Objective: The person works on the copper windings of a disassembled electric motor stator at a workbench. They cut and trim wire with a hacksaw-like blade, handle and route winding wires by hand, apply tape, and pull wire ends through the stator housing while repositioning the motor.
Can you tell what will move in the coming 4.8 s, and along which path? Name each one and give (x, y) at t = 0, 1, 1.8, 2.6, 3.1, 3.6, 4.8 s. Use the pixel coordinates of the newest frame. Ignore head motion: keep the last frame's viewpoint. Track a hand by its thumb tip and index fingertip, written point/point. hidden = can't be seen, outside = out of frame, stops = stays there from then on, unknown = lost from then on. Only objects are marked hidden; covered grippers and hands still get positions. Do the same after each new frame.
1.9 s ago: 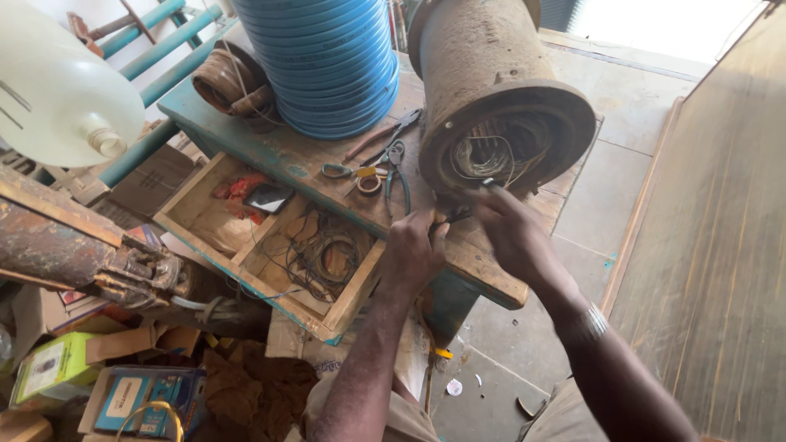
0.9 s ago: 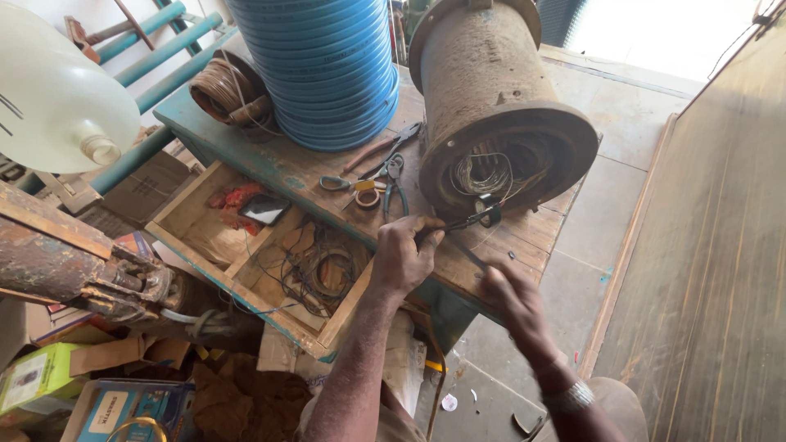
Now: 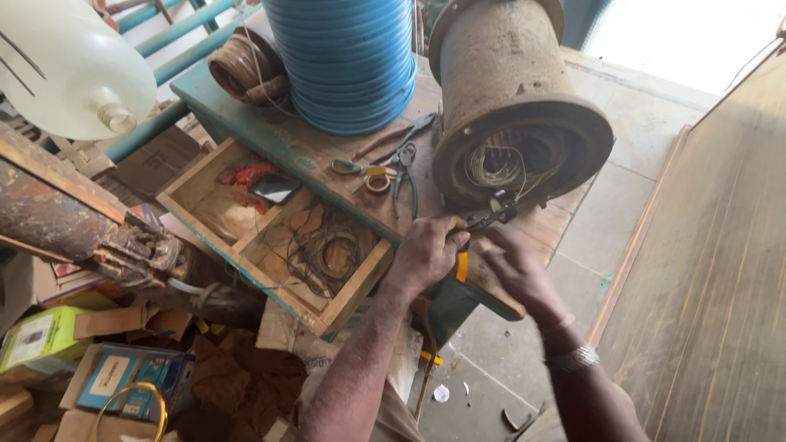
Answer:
black tape strip with yellow backing: (463, 262) (470, 210) (473, 247) (514, 225) (474, 247) (489, 246) (485, 231)
right hand: (482, 238)/(475, 229) (490, 196)/(480, 192) (504, 244)/(497, 228) (531, 235)/(512, 229) (510, 212)/(498, 215) (503, 260)/(487, 269) (488, 240)/(474, 241)

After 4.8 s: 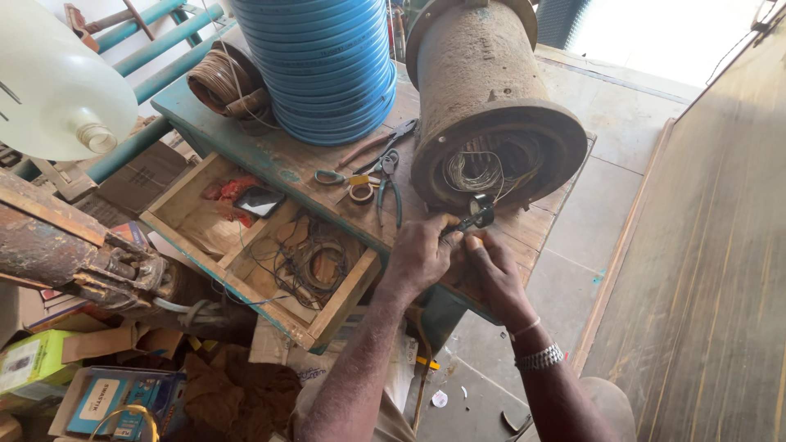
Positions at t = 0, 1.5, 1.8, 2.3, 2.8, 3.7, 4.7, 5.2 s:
black tape strip with yellow backing: (470, 236) (465, 241) (511, 252) (458, 201) (462, 201) (468, 201) (500, 246) (467, 203)
left hand: (460, 231)/(456, 222) (454, 225)/(451, 218) (451, 223)/(446, 215) (465, 227)/(455, 225) (461, 229)/(462, 222) (472, 232)/(468, 216) (467, 228)/(463, 219) (478, 231)/(467, 207)
right hand: (474, 245)/(461, 246) (474, 249)/(467, 266) (541, 263)/(525, 281) (468, 196)/(465, 200) (471, 240)/(454, 231) (477, 195)/(470, 202) (529, 257)/(512, 268) (469, 201)/(461, 201)

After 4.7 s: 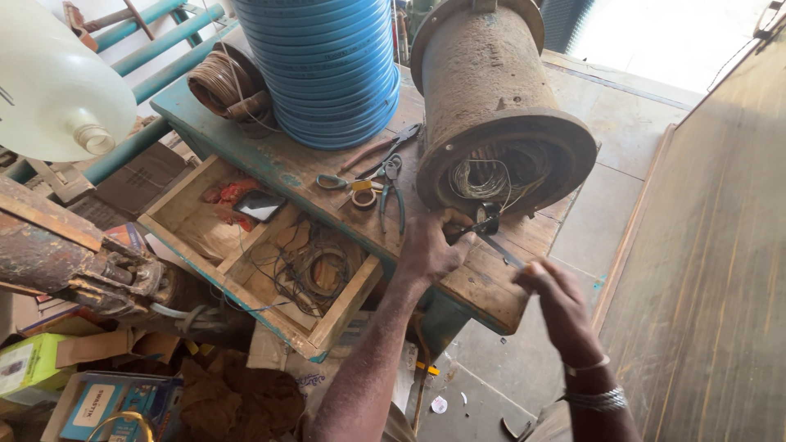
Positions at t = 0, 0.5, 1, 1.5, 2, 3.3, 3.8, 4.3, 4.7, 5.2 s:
black cable with spliced wire end: (467, 228) (473, 234) (468, 242) (479, 243) (474, 239) (489, 233) (488, 239) (481, 232) (468, 232) (489, 236)
black tape strip with yellow backing: (504, 253) (471, 210) (461, 209) (483, 240) (496, 263) hidden (492, 253) (544, 240) (455, 212) (520, 235)
left hand: (472, 235)/(467, 225) (483, 239)/(471, 214) (476, 249)/(476, 227) (475, 253)/(482, 238) (474, 244)/(473, 233) (488, 237)/(490, 226) (487, 239)/(499, 242) (484, 241)/(480, 233) (494, 244)/(487, 228) (499, 236)/(497, 224)
right hand: (534, 265)/(516, 276) (474, 209)/(465, 208) (531, 260)/(520, 262) (492, 258)/(483, 241) (504, 274)/(492, 283) (498, 257)/(483, 244) (492, 252)/(481, 258) (567, 230)/(545, 241) (458, 214)/(476, 224) (521, 226)/(511, 231)

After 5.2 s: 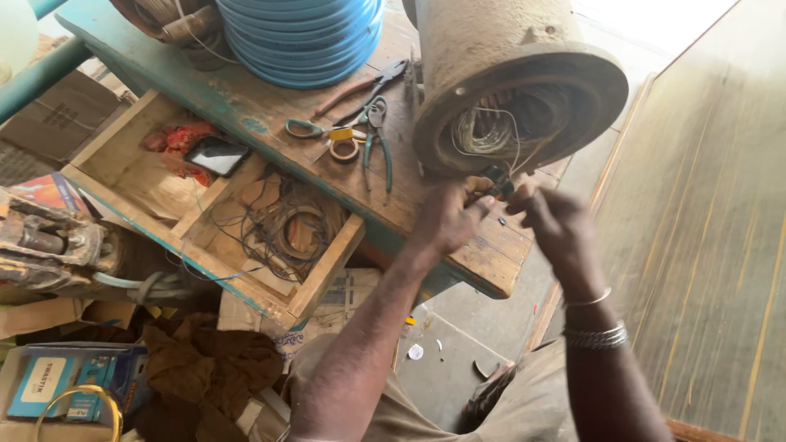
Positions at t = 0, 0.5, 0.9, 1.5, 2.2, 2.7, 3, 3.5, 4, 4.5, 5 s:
black tape strip with yellow backing: (518, 194) (504, 214) (503, 217) (493, 208) (495, 264) (509, 257) (432, 161) (506, 220) (489, 219) (485, 224) (482, 228)
left hand: (495, 195)/(492, 180) (481, 199)/(486, 189) (485, 198)/(493, 192) (476, 199)/(484, 196) (479, 196)/(480, 188) (478, 198)/(475, 191) (485, 204)/(470, 190) (489, 198)/(487, 182) (476, 204)/(483, 194) (485, 204)/(468, 187) (485, 204)/(475, 191)
right hand: (521, 185)/(508, 189) (508, 224)/(491, 237) (500, 246)/(502, 232) (496, 216)/(478, 226) (503, 285)/(490, 299) (514, 276)/(522, 287) (434, 179)/(451, 176) (520, 184)/(512, 185) (504, 229)/(489, 239) (518, 205)/(536, 204) (497, 164)/(498, 154)

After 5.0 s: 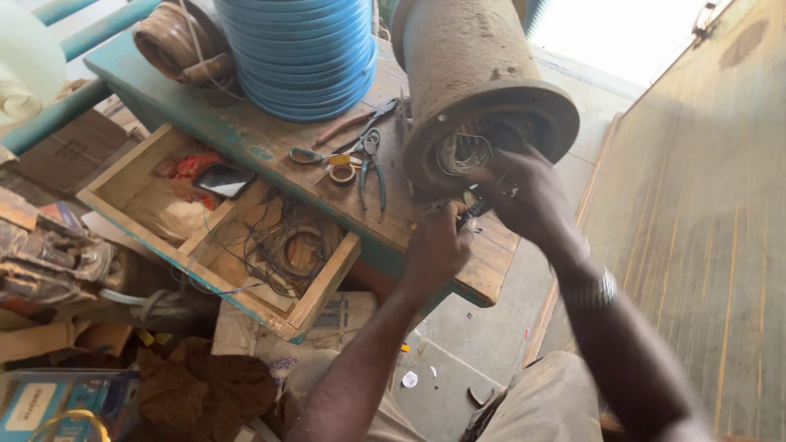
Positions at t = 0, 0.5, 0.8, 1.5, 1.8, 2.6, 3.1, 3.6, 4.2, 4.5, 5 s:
black cable with spliced wire end: (467, 216) (461, 217) (463, 217) (467, 230) (467, 216) (464, 223) (464, 224) (465, 223) (462, 221) (465, 216) (453, 207)
black tape strip with yellow backing: (469, 244) (466, 249) (498, 271) (434, 216) (471, 237) (456, 205) (446, 183) (476, 223) (465, 420) stops
left hand: (470, 222)/(461, 210) (461, 223)/(470, 220) (465, 224)/(468, 215) (473, 228)/(460, 222) (465, 225)/(472, 220) (469, 228)/(452, 215) (467, 234)/(454, 218) (457, 228)/(468, 231) (455, 226)/(465, 231) (455, 223)/(463, 226) (441, 212)/(443, 213)
right hand: (478, 182)/(479, 175) (485, 245)/(473, 259) (509, 285)/(505, 295) (435, 202)/(440, 191) (485, 228)/(477, 220) (474, 203)/(482, 206) (436, 202)/(448, 193) (466, 247)/(463, 245) (469, 242)/(473, 235) (475, 229)/(467, 235) (506, 248)/(505, 262)

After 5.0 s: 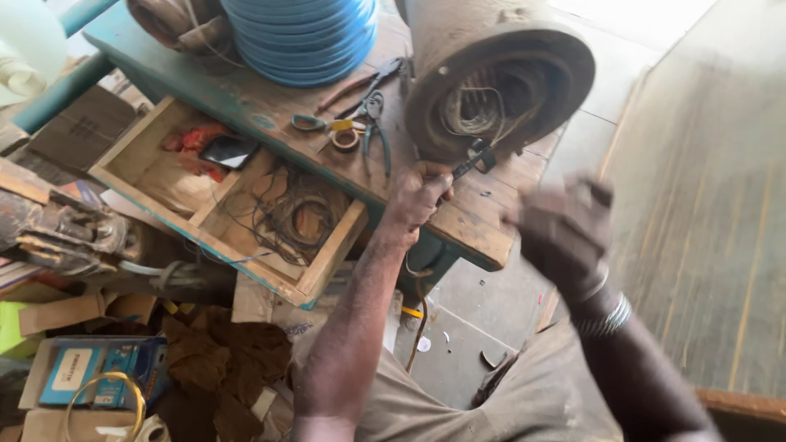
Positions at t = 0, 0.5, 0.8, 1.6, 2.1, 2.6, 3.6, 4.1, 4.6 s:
black cable with spliced wire end: (461, 171) (468, 176) (473, 178) (476, 189) (493, 167) (499, 156) (482, 169) (480, 172) (476, 169)
black electrical tape roll: (481, 155) (482, 158) (483, 158) (484, 151) (483, 148) (514, 176) (471, 170) (502, 176) (470, 177)
left hand: (448, 177)/(451, 177) (456, 185)/(468, 188) (463, 188)/(471, 193) (494, 204)/(481, 160) (485, 170)/(492, 147) (512, 203)/(500, 153) (470, 163)/(457, 160) (515, 204)/(480, 144) (468, 143)/(469, 149)
right hand: (513, 210)/(511, 223) (481, 204)/(482, 201) (501, 181)/(496, 175) (497, 191)/(489, 176) (510, 158)/(506, 147) (506, 155)/(501, 148) (511, 148)/(495, 152) (502, 148)/(494, 153) (492, 162)/(495, 155)

